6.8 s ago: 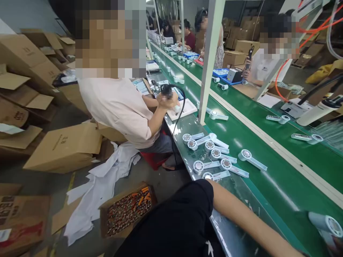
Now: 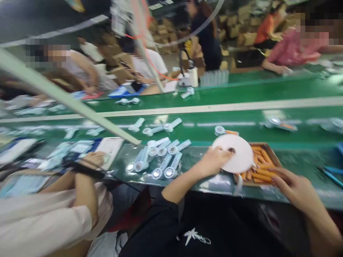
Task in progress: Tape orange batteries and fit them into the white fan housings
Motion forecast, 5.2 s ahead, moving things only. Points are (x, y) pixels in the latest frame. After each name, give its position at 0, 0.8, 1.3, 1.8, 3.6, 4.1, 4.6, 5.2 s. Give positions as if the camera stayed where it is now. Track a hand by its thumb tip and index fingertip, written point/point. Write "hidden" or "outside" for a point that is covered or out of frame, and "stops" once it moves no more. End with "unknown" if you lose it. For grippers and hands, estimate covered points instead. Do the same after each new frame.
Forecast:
white tape roll: (233, 153) (220, 158) (220, 159) (218, 153) (238, 162) (238, 162) (238, 162) (242, 149)
pale blue-white fan housing: (173, 125) (173, 125) (173, 125) (173, 125) (202, 132) (202, 134) (197, 129) (214, 131)
orange battery: hidden (246, 160) (281, 151) (258, 166) (209, 126) (204, 128) (200, 129) (212, 126)
left hand: (219, 163)/(232, 155) (211, 174)/(216, 158) (211, 175)/(217, 160) (212, 169)/(216, 156) (202, 133)/(202, 133) unknown

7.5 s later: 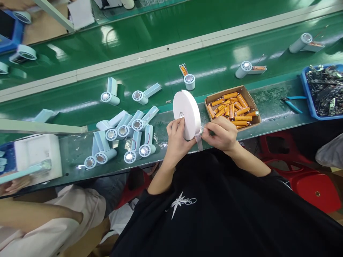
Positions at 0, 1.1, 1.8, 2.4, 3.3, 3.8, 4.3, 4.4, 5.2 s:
white tape roll: (186, 114) (174, 105) (164, 110) (166, 110) (168, 104) (175, 106) (145, 103) (138, 104) (173, 110)
left hand: (199, 135)/(187, 117) (190, 128)/(175, 111) (182, 126)/(170, 118) (181, 126)/(172, 120) (184, 127)/(171, 111) (187, 129)/(174, 112) (175, 125)/(156, 108) (173, 126)/(153, 109) (183, 131)/(174, 114)
right hand: (206, 126)/(203, 132) (203, 141)/(205, 146) (204, 119)/(201, 122) (204, 119)/(201, 122) (208, 137)/(209, 140) (200, 142)/(203, 146) (211, 150)/(205, 151) (216, 144)/(214, 147) (223, 109)/(222, 114)

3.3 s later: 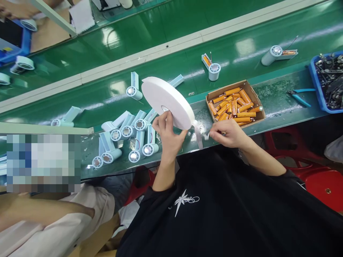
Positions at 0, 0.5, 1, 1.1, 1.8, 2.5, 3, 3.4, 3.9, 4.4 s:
white tape roll: (168, 103) (173, 105) (143, 103) (137, 104) (172, 109) (177, 109) (178, 108) (177, 111) (180, 111) (182, 118)
left hand: (185, 126)/(171, 110) (189, 127)/(175, 110) (176, 124)/(156, 107) (174, 125)/(154, 109) (185, 130)/(175, 113) (187, 130)/(179, 113) (188, 130)/(179, 112) (187, 130)/(179, 113) (189, 131)/(180, 115) (189, 133)/(183, 117)
right hand: (209, 135)/(211, 138) (201, 140)/(204, 144) (214, 148)/(207, 149) (218, 142)/(216, 145) (224, 105)/(224, 111) (225, 114)/(221, 118) (234, 127)/(226, 122) (232, 144)/(229, 144) (259, 121)/(253, 124) (242, 117)/(242, 114)

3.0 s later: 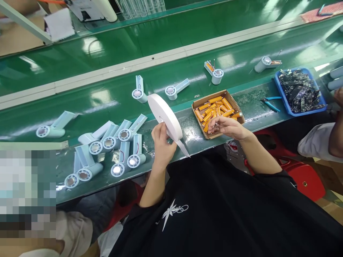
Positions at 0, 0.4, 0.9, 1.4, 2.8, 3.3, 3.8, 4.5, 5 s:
white tape roll: (165, 116) (164, 118) (168, 119) (171, 125) hidden hidden (174, 125) (185, 128) (194, 131)
right hand: (217, 132)/(210, 128) (217, 148)/(216, 148) (240, 125)/(235, 128) (225, 122)/(226, 120) outside (291, 208)/(283, 203) (227, 117)/(223, 118) (229, 120)/(236, 118) (226, 126)/(232, 126)

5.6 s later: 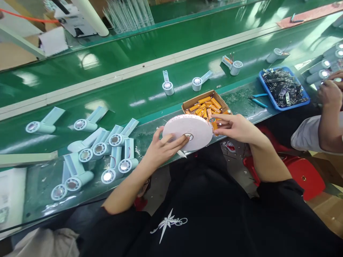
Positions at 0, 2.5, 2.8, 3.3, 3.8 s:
white tape roll: (188, 133) hidden (164, 144) (164, 134) (159, 130)
pale blue-white fan housing: (201, 81) hidden (217, 67) stops
orange battery: (214, 125) hidden (219, 59) stops

